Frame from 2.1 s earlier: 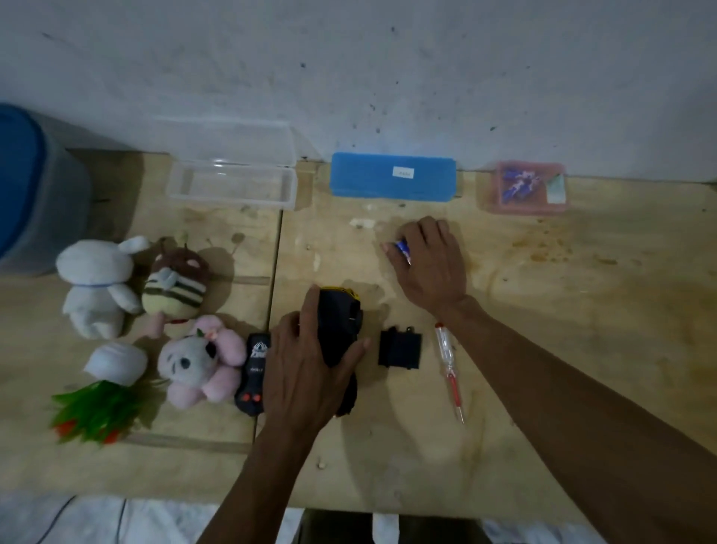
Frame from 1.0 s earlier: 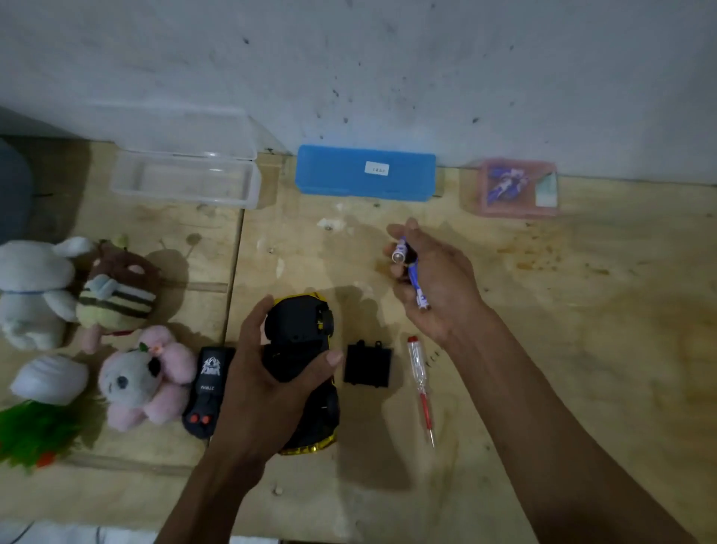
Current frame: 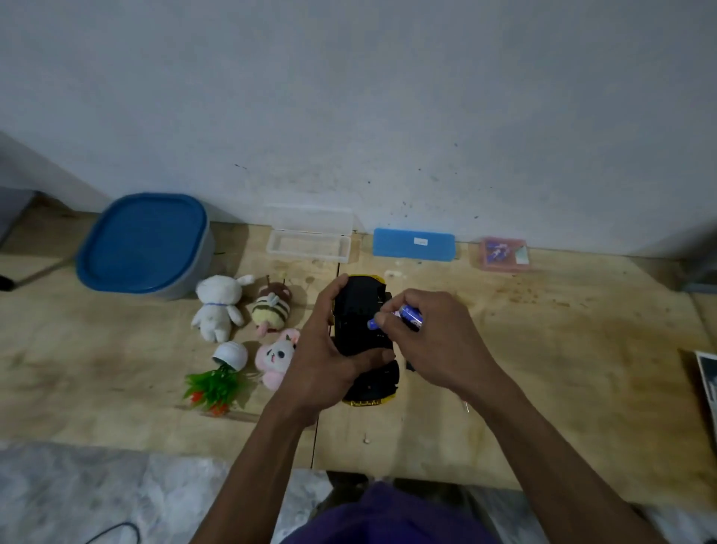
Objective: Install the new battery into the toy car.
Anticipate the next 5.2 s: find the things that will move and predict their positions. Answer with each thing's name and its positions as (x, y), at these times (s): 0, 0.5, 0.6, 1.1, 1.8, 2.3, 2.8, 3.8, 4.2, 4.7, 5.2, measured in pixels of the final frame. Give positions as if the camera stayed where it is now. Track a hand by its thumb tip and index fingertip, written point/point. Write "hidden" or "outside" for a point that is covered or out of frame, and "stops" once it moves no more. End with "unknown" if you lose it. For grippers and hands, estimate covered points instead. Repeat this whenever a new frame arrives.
gold toy car with black underside: (364, 339) (358, 356) (357, 357) (363, 362) (354, 371) (358, 370) (358, 377) (336, 373) (341, 364) (338, 356) (338, 355)
blue and white AA battery: (379, 323) (362, 337) (360, 338) (353, 345) (351, 354) (351, 351) (345, 352) (333, 354) (337, 345) (335, 336) (335, 338)
blue and white AA battery: (411, 316) (409, 339) (407, 340) (407, 336) (402, 330) (373, 338) (338, 358) (334, 364) (338, 355) stops
blue and white AA battery: hidden hidden hidden hidden hidden hidden hidden (404, 345) (372, 341) (350, 357) (334, 362)
left hand: (386, 356)/(353, 280) (381, 373)/(343, 293) (383, 374)/(343, 293) (386, 383)/(350, 299) (379, 391)/(342, 312) (376, 400)/(345, 305) (374, 405)/(349, 310) (355, 400)/(325, 316) (357, 397)/(323, 306) (355, 393)/(324, 299) (356, 396)/(319, 299)
right hand: (379, 311)/(382, 318) (374, 327)/(382, 326) (372, 329)/(383, 334) (358, 338)/(395, 352) (404, 330)/(399, 331) (367, 340)/(361, 325) (343, 359)/(330, 348) (397, 344)/(392, 330) (370, 345)/(373, 332) (360, 348)/(369, 341) (342, 353)/(358, 357)

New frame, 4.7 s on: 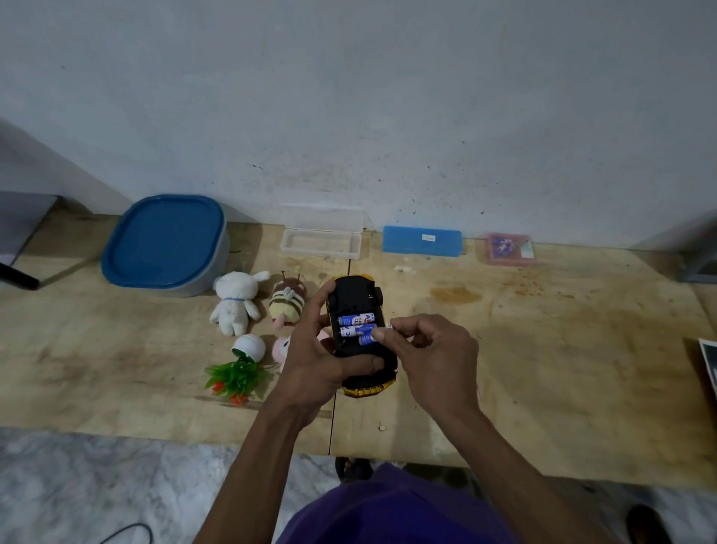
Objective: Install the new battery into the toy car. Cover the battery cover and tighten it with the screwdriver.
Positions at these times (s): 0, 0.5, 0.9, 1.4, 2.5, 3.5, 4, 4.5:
gold toy car with black underside: (360, 337) (359, 336) (364, 342) (384, 347) (395, 327) (388, 362) (379, 364) (377, 352)
blue and white AA battery: (356, 319) (356, 320) (359, 329) (381, 333) (392, 315) hidden hidden hidden
blue and white AA battery: (357, 330) (357, 331) (359, 340) (382, 343) (394, 324) hidden hidden hidden
blue and white AA battery: (371, 338) (356, 343) (358, 351) (384, 352) (395, 333) hidden hidden hidden
black battery cover: (429, 348) (429, 348) (429, 348) (429, 348) (430, 331) (387, 353) (378, 356) (374, 346)
left hand: (377, 371)/(345, 284) (377, 373)/(340, 284) (375, 381)/(349, 293) (396, 378)/(375, 303) (411, 356)/(386, 290) (402, 409)/(387, 309) (393, 412)/(378, 311) (397, 398)/(374, 299)
right hand: (380, 329)/(388, 322) (363, 334)/(379, 338) (364, 343)/(393, 344) (450, 333)/(452, 339) (446, 326)/(449, 328) (398, 341)/(405, 336) (385, 340)/(391, 337) (391, 336)/(392, 326)

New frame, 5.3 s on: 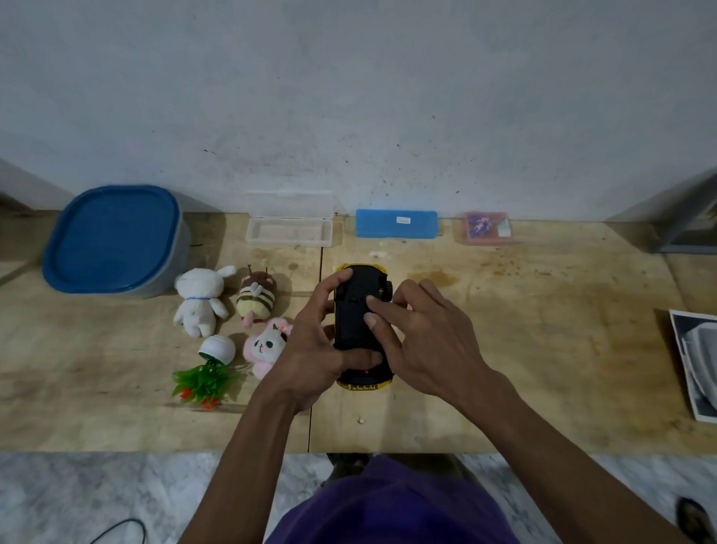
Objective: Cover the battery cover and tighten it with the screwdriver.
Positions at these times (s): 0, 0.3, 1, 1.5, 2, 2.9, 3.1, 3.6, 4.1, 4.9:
gold toy car with black underside: (361, 328) (365, 319) (378, 310) (372, 331) (369, 357) (370, 372) (369, 370) (371, 365) (373, 365) (360, 363)
black battery cover: (358, 322) (365, 313) (376, 304) (371, 323) (366, 348) (368, 361) (368, 359) (370, 356) (371, 355) (358, 352)
red and clear screwdriver: (452, 354) (452, 354) (441, 304) (430, 264) (427, 301) (411, 333) (411, 324) (403, 315) (409, 311) (395, 312)
left hand: (379, 361)/(356, 275) (379, 324)/(355, 273) (388, 317)/(367, 267) (384, 339)/(357, 274) (382, 366)/(355, 294) (384, 379)/(356, 307) (383, 380)/(355, 308) (383, 376)/(356, 304) (386, 376)/(356, 305) (371, 373)/(343, 305)
right hand: (373, 316)/(373, 296) (432, 287)/(430, 284) (436, 299)/(442, 301) (417, 264)/(453, 212) (415, 291)/(456, 244) (395, 308)/(415, 252) (402, 299)/(418, 245) (396, 285)/(406, 232) (396, 282)/(408, 236) (387, 287)/(401, 236)

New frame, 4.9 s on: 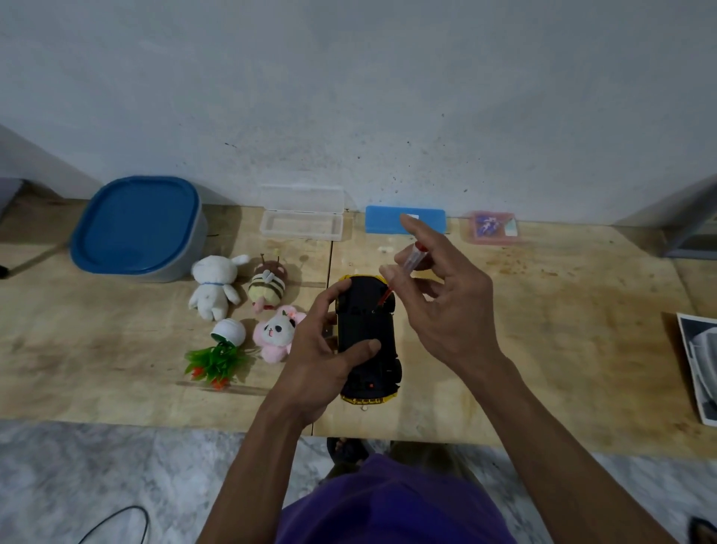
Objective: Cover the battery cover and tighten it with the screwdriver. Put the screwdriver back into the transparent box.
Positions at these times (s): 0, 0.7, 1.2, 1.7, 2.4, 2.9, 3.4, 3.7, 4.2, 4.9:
gold toy car with black underside: (367, 338) (368, 328) (361, 323) (388, 309) (382, 332) (385, 338) (368, 339) stops
red and clear screwdriver: (402, 274) (463, 278) (476, 274) (492, 274) (473, 300) (465, 306) (367, 255) (309, 219) (301, 221) hidden
left hand: (377, 348)/(353, 283) (362, 312)/(349, 274) (366, 310)/(359, 279) (404, 301)/(385, 278) (400, 327)/(377, 295) (395, 315)/(367, 294) (306, 255)/(298, 263) (275, 228)/(265, 216) (284, 224)/(274, 210) (281, 231)/(279, 218)
right hand: (396, 262)/(411, 214) (467, 261)/(497, 224) (478, 259)/(499, 226) (491, 261)/(511, 230) (472, 285)/(494, 251) (463, 282)/(470, 276) (368, 260)/(366, 259) (315, 221)/(312, 221) (309, 226)/(308, 220) (321, 227)/(321, 216)

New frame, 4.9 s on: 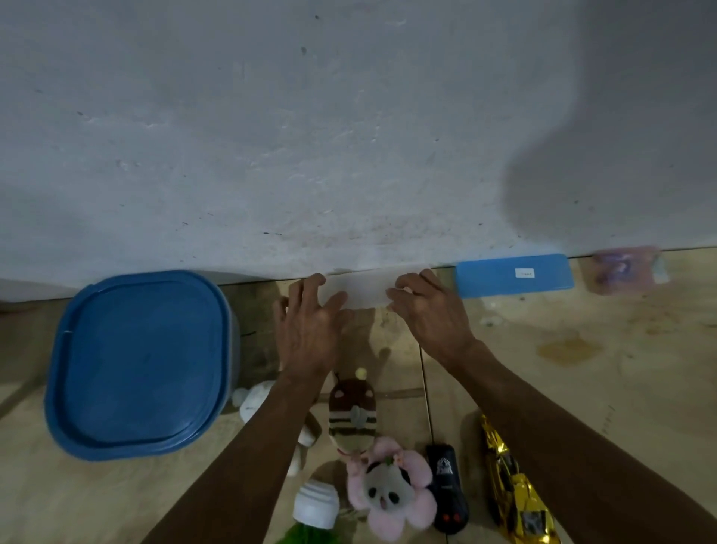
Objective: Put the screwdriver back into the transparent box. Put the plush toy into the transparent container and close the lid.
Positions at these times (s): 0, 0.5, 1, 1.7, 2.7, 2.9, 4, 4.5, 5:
blue container lid: (138, 365) (138, 365) (138, 365) (143, 366) (162, 349) (138, 365) (176, 518) outside outside
white plush toy: (262, 409) (262, 409) (262, 409) (262, 409) (262, 409) (262, 409) (262, 409) (262, 409) (269, 424)
left hand: (343, 321)/(337, 302) (345, 311)/(343, 294) (316, 418)/(306, 391) (63, 437)/(23, 417) (102, 390)/(54, 366) (67, 418)/outside outside/(62, 542) outside/(62, 535) (270, 490)/(244, 420)
right hand: (398, 307)/(396, 291) (396, 309)/(395, 293) (399, 412)/(391, 389) (195, 415)/(209, 386) (178, 374)/(217, 356) (150, 404)/(208, 361) outside/(243, 514) outside (339, 466)/(395, 436)

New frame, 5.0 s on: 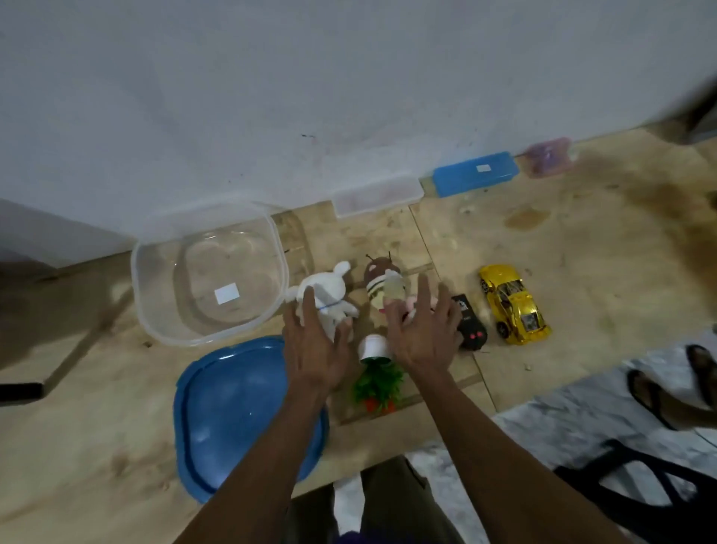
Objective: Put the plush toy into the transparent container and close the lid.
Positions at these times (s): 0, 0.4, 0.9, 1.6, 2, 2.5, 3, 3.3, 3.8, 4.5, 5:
white plush toy: (325, 298) (329, 292) (334, 290) (293, 269) (179, 261) (197, 259) stops
striped bee plush toy: (384, 282) (378, 274) (373, 271) (330, 221) (225, 222) (233, 242) stops
pink flower plush toy: (420, 312) (416, 318) (410, 325) (348, 311) (235, 292) (241, 303) (251, 299) stops
small artificial plant in white pot: (378, 374) (378, 374) (378, 374) (378, 374) (378, 374) (378, 374) (378, 374) (380, 353) (364, 355) (210, 292) (215, 297)
black remote control: (468, 322) (468, 322) (468, 322) (468, 322) (468, 322) (468, 322) (462, 314) (458, 309) (449, 303) (220, 246) (219, 264)
left hand: (348, 317)/(309, 289) (354, 283)/(325, 266) (351, 273)/(336, 265) (284, 238)/(273, 239) (158, 219)/(147, 234) (173, 244)/(171, 241) (312, 313)/(295, 297) (399, 330)/(360, 313) (381, 336)/(353, 320) (179, 251)/(162, 253) (183, 276)/(174, 260)
right hand: (391, 299)/(425, 275) (373, 280)/(393, 250) (365, 273)/(386, 245) (321, 223)/(343, 186) (199, 221)/(228, 185) (225, 236)/(235, 215) (441, 283)/(448, 270) (447, 306)/(463, 281) (438, 301)/(445, 280) (211, 231)/(225, 205) (241, 232)/(240, 212)

